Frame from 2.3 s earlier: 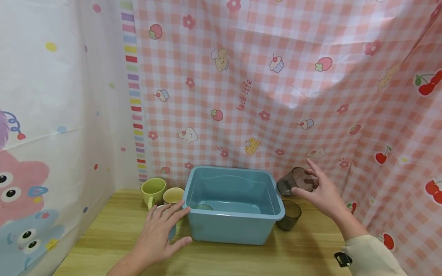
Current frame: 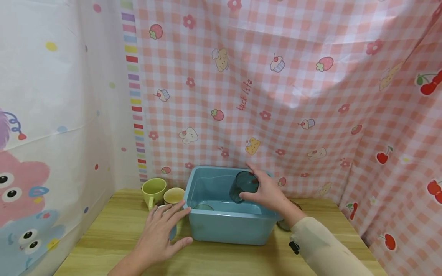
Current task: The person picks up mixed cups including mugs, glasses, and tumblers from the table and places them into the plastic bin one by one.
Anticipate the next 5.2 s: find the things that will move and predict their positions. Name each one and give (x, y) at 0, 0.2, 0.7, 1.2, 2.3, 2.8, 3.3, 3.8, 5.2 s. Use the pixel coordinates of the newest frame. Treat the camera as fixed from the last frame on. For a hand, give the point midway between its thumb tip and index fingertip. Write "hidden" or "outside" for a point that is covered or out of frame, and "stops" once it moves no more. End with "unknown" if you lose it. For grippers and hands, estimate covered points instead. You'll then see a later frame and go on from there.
smoky gray translucent tumbler: (243, 186) (240, 188) (237, 189) (235, 188) (224, 198) (221, 204) (220, 204) (219, 202) (205, 198)
right hand: (241, 176) (237, 177) (233, 178) (230, 178) (220, 188) (222, 197) (220, 205) (220, 204) (211, 194)

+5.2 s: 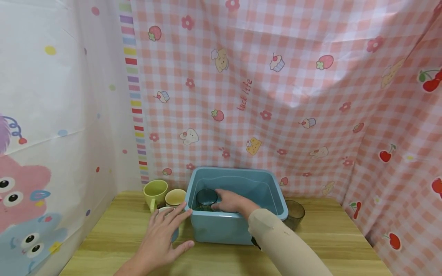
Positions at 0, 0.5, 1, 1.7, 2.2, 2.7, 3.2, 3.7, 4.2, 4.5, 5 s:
right hand: (212, 195) (215, 188) (234, 183) (271, 176) (292, 175) (303, 183) (298, 193) (289, 198) (285, 202) stops

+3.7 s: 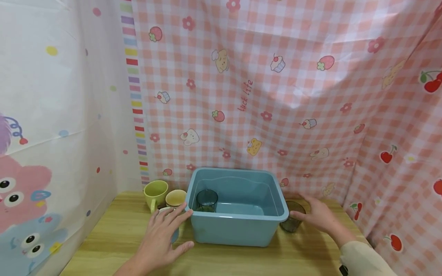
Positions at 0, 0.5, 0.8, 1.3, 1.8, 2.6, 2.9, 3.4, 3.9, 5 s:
smoky gray translucent tumbler: (293, 216) (293, 216) (293, 216) (291, 216) (290, 215) (290, 217) (292, 216) (299, 213) (305, 209) (313, 199)
right hand: (289, 199) (286, 202) (284, 204) (285, 205) (284, 204) (284, 203) (289, 203) (296, 200) (302, 197) (311, 187)

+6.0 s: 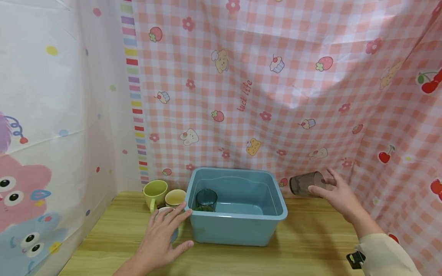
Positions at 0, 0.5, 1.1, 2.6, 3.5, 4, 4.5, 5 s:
smoky gray translucent tumbler: (307, 184) (300, 181) (286, 178) (265, 184) (258, 187) (252, 191) (246, 197) (243, 201)
right hand: (314, 173) (308, 169) (294, 167) (271, 172) (263, 174) (257, 178) (249, 183) (244, 187)

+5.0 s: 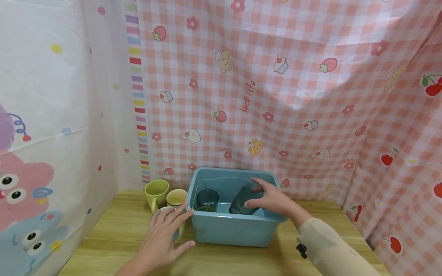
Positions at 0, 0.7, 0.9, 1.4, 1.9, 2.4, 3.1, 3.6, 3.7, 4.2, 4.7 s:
smoky gray translucent tumbler: (244, 202) (242, 205) (241, 206) (238, 208) (237, 209) (235, 210) (230, 211) stops
right hand: (246, 187) (240, 193) (239, 195) (236, 198) (236, 202) (235, 203) (230, 205) (229, 204) (230, 203) (235, 198) (249, 191)

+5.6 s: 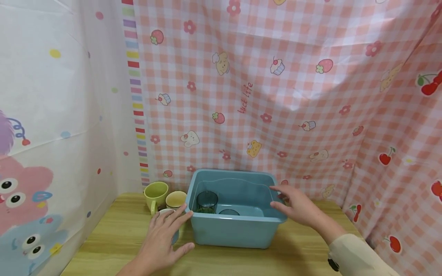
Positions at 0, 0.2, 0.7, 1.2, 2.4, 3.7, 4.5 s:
left hand: (194, 224) (194, 224) (194, 224) (194, 224) (170, 221) (161, 231) (161, 229)
right hand: (267, 193) (271, 197) (278, 207) stops

